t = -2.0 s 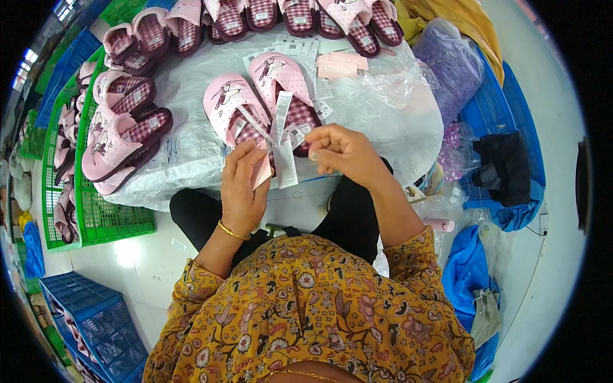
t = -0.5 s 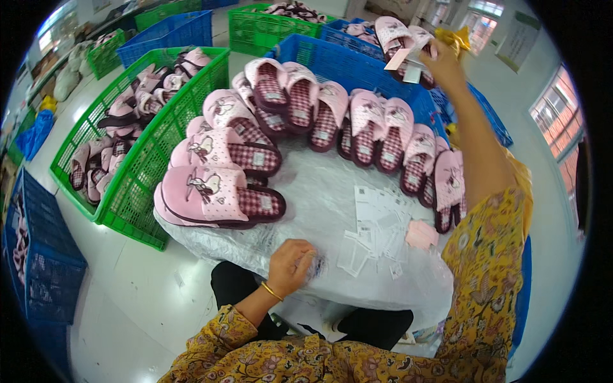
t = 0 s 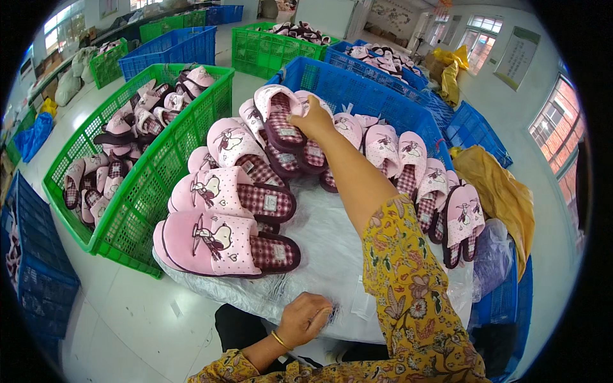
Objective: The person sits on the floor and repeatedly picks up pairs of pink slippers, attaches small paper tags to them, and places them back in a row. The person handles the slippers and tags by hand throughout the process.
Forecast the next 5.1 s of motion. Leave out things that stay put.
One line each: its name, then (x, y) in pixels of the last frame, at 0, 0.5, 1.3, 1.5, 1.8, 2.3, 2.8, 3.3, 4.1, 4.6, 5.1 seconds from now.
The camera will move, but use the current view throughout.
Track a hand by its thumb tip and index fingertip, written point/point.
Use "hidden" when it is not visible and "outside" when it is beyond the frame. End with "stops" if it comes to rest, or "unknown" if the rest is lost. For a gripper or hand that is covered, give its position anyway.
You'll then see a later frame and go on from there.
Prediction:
pair of pink slippers with plaid insoles: (294, 126) (340, 230) (350, 293) stops
pink paper tag: hidden hidden hidden hidden (420, 262) (420, 258) (434, 239) (387, 323) (442, 281) (438, 295) (445, 297)
left hand: (326, 309)/(327, 307) (304, 303)/(295, 280) (299, 285)/(296, 269) (293, 283)/(293, 269) (291, 284)/(291, 268) (275, 278)/(273, 263) (261, 291)/(260, 272) (393, 314)/(394, 315) (446, 271)/(443, 272) (443, 286)/(440, 287) (447, 291)/(443, 292)
right hand: (291, 118)/(306, 97) (352, 235)/(362, 208) (392, 249)/(397, 237) (401, 242)/(405, 232) (423, 269)/(428, 255) (424, 263)/(427, 253) (440, 244)/(440, 244) (400, 332)/(397, 327) (423, 310)/(423, 307) (418, 327)/(424, 325) (420, 362)/(421, 357)

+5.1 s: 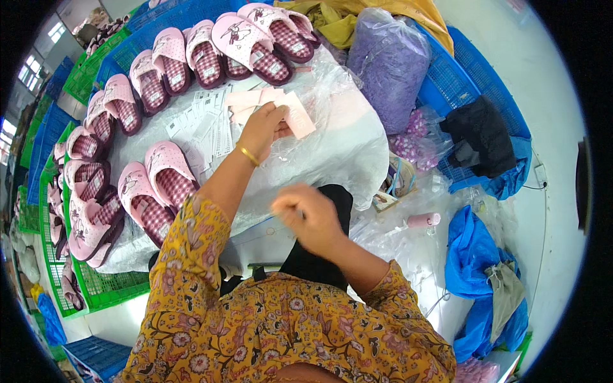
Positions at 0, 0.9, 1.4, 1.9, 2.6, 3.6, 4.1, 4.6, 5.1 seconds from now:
pink paper tag: (296, 115) (278, 155) (284, 198) (282, 226) hidden (287, 220) (267, 223) hidden hidden
long white printed label: hidden hidden hidden hidden hidden (185, 134) (208, 170) (235, 218) (237, 227)
left hand: (286, 108)/(289, 111) (257, 157)/(268, 153) (254, 176)/(278, 187) (278, 217)/(278, 213) (224, 142)/(221, 129) (158, 109)/(154, 108) (172, 129)/(170, 126) (226, 221)/(221, 184) (229, 216)/(235, 208)
right hand: (276, 213)/(275, 206) (305, 173)/(309, 161) (308, 184)/(309, 180) (290, 221)/(291, 212) (284, 203)/(283, 195) (289, 204)/(288, 198) (239, 181)/(236, 172) (238, 197)/(237, 190) (234, 206)/(233, 198)

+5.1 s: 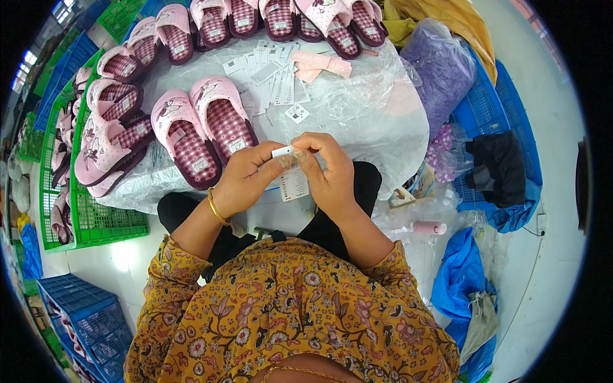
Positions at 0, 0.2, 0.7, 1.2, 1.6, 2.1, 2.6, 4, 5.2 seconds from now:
long white printed label: (292, 175) (290, 175) (285, 168) (280, 181) (287, 184) (294, 178) (315, 177) (310, 177) (317, 187)
white printed paper label: hidden hidden hidden hidden hidden hidden (262, 66) (305, 142) hidden
left hand: (286, 163)/(291, 157) (284, 159)/(288, 159) (279, 161)/(283, 158) (275, 167)/(283, 167) (279, 166)/(276, 164) (279, 85)/(276, 73) (266, 71)/(256, 65) (301, 147)/(300, 139) (289, 115)/(300, 107)
right hand: (299, 152)/(300, 145) (296, 154)/(299, 147) (293, 160)/(297, 142) (292, 170)/(294, 163) (294, 179)/(297, 171) (307, 159)/(309, 153) (319, 160)/(322, 145) (322, 144)/(320, 136) (320, 170)/(321, 167)

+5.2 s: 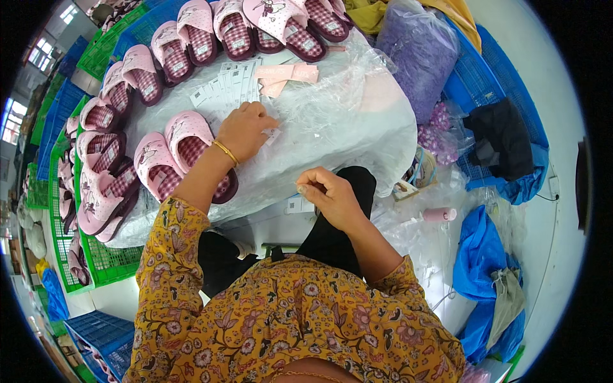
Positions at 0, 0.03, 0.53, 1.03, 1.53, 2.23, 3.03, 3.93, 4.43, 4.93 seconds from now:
pair of pink slippers with plaid insoles: (182, 158) (182, 158) (182, 158) (182, 158) (182, 158) (186, 165) (196, 160) (191, 161) (183, 165) (194, 161)
pink paper tag: hidden hidden (310, 207) (307, 209) (276, 217) (232, 228) (216, 225) (215, 227) (217, 223) (206, 226)
long white printed label: (300, 205) (301, 204) (292, 201) (289, 203) (280, 205) hidden hidden hidden (227, 223) hidden
small white QR code tag: (271, 134) (272, 134) (277, 148) (283, 163) (278, 191) hidden hidden hidden hidden hidden
left hand: (264, 135)/(273, 124) (264, 134)/(273, 124) (268, 148)/(263, 146) (277, 170)/(274, 162) (272, 182)/(271, 179) (184, 165)/(184, 153) (191, 166)/(196, 161) (191, 159)/(197, 149) (163, 184)/(161, 179) (172, 172)/(177, 163)
right hand: (300, 188)/(302, 184) (301, 188)/(303, 184) (290, 165)/(296, 149) (290, 167)/(290, 155) (293, 185)/(295, 172) (216, 171)/(216, 165) (209, 174)/(210, 159) (203, 157)/(204, 150) (187, 153)/(185, 150) (186, 175)/(184, 164)

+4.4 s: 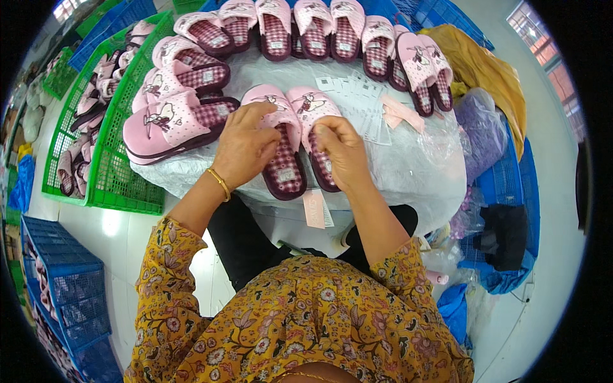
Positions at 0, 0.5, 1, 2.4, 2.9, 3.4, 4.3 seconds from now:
pink paper tag: (313, 208) (288, 206) (285, 206) (285, 207) (287, 206) (292, 205) (341, 168)
long white printed label: (326, 213) hidden hidden hidden hidden hidden (356, 179)
left hand: (272, 143)/(276, 138) (272, 135)/(282, 130) (273, 138)/(282, 131) (279, 139)/(284, 134) (277, 132)/(282, 124) (274, 127)/(279, 118) (294, 119)/(297, 115)
right hand: (319, 130)/(316, 126) (292, 147)/(296, 137) (297, 141)/(296, 130) (296, 138)/(297, 129) (294, 139)/(297, 123) (296, 207)/(307, 194) (350, 148)/(352, 141)

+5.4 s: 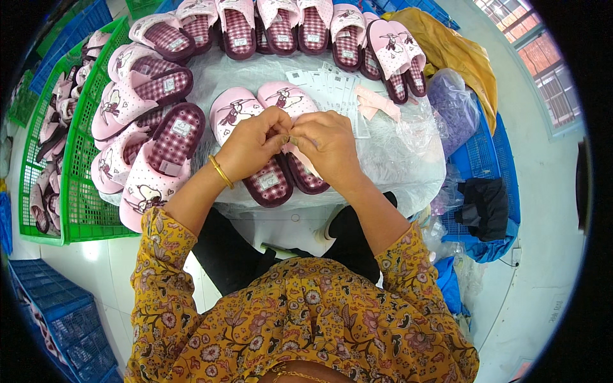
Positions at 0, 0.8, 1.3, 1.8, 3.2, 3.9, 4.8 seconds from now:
pair of pink slippers with plaid insoles: (151, 132) (151, 132) (151, 132) (151, 132) (138, 119) (252, 119) (251, 129)
left hand: (284, 139)/(286, 131) (285, 140)/(286, 131) (271, 143)/(270, 136) (227, 182)/(225, 179) (149, 213)/(145, 203) (199, 132)/(189, 117) (196, 143)/(193, 131)
right hand: (296, 142)/(297, 137) (296, 142)/(301, 139) (288, 140)/(297, 128) (284, 124)/(285, 110) (132, 102)/(129, 103) (256, 100)/(257, 97) (367, 108)/(374, 93)

